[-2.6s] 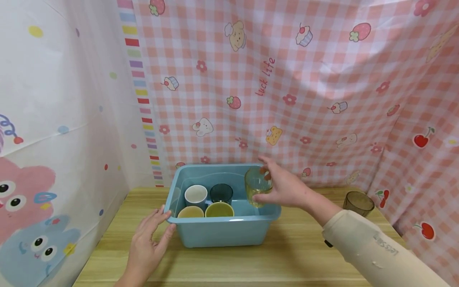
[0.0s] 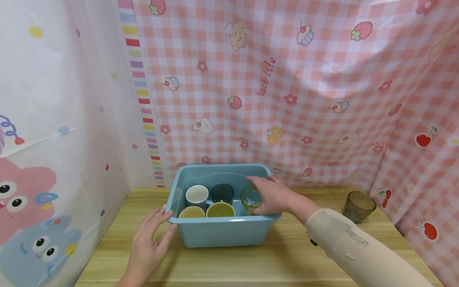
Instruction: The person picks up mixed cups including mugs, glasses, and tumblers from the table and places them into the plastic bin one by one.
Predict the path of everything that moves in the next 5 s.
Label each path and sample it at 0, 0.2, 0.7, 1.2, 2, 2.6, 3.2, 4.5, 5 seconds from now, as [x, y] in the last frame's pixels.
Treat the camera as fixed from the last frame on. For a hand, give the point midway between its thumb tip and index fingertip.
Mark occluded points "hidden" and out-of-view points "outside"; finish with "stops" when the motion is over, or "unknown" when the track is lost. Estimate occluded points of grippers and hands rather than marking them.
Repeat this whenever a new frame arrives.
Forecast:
clear yellowish glass: [252, 199] [251, 200] [249, 202] [247, 205] [248, 210] [248, 211] [248, 213] [253, 213] [253, 213]
right hand: [247, 192] [247, 193] [245, 196] [243, 198] [244, 203] [245, 207] [242, 210] [244, 195] [273, 184]

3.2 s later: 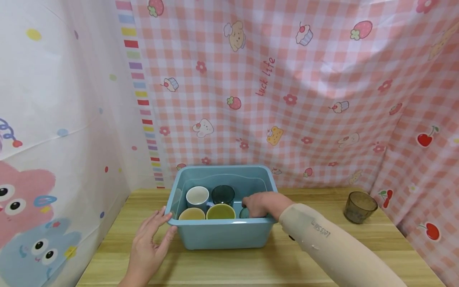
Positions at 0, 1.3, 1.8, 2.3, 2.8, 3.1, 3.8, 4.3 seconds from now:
right hand: [243, 211] [244, 196] [273, 184] [300, 178] [325, 172] [338, 169] [358, 175] [357, 182]

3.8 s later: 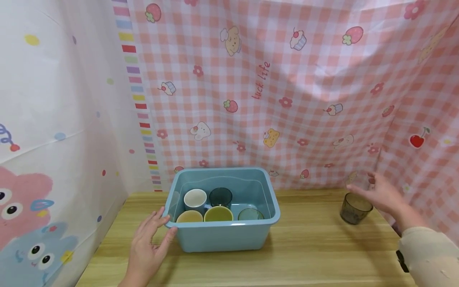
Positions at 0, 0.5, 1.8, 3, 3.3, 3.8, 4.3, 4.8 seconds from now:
right hand: [353, 176] [353, 183] [349, 192] [350, 194] [350, 194] [352, 194] [354, 193] [359, 192]

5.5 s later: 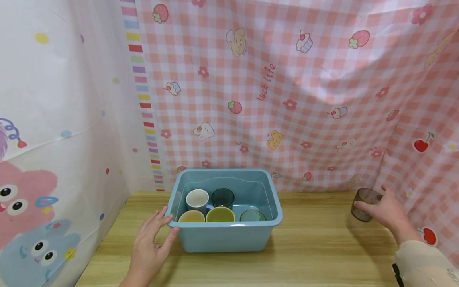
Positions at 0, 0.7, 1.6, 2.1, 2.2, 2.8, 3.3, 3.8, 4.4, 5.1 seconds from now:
smoky gray tumbler: [366, 205] [363, 200] [356, 193] [353, 190] [352, 189] [344, 185] [335, 183] [324, 181] [310, 178] [289, 171]
right hand: [365, 189] [361, 185] [352, 177] [348, 175] [347, 174] [338, 171] [329, 169] [317, 167] [303, 165] [284, 158]

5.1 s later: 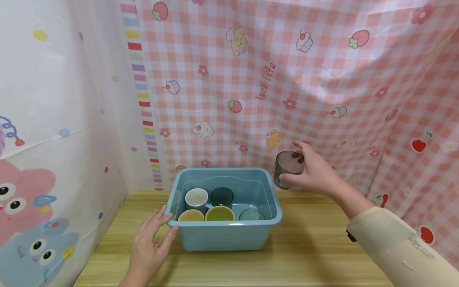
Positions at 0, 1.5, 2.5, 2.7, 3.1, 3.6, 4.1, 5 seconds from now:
smoky gray tumbler: [288, 170] [260, 172] [254, 179] [253, 179] [252, 182] [251, 185] [249, 187] [248, 193]
right hand: [283, 158] [255, 161] [248, 168] [248, 169] [246, 172] [245, 175] [243, 178] [242, 184]

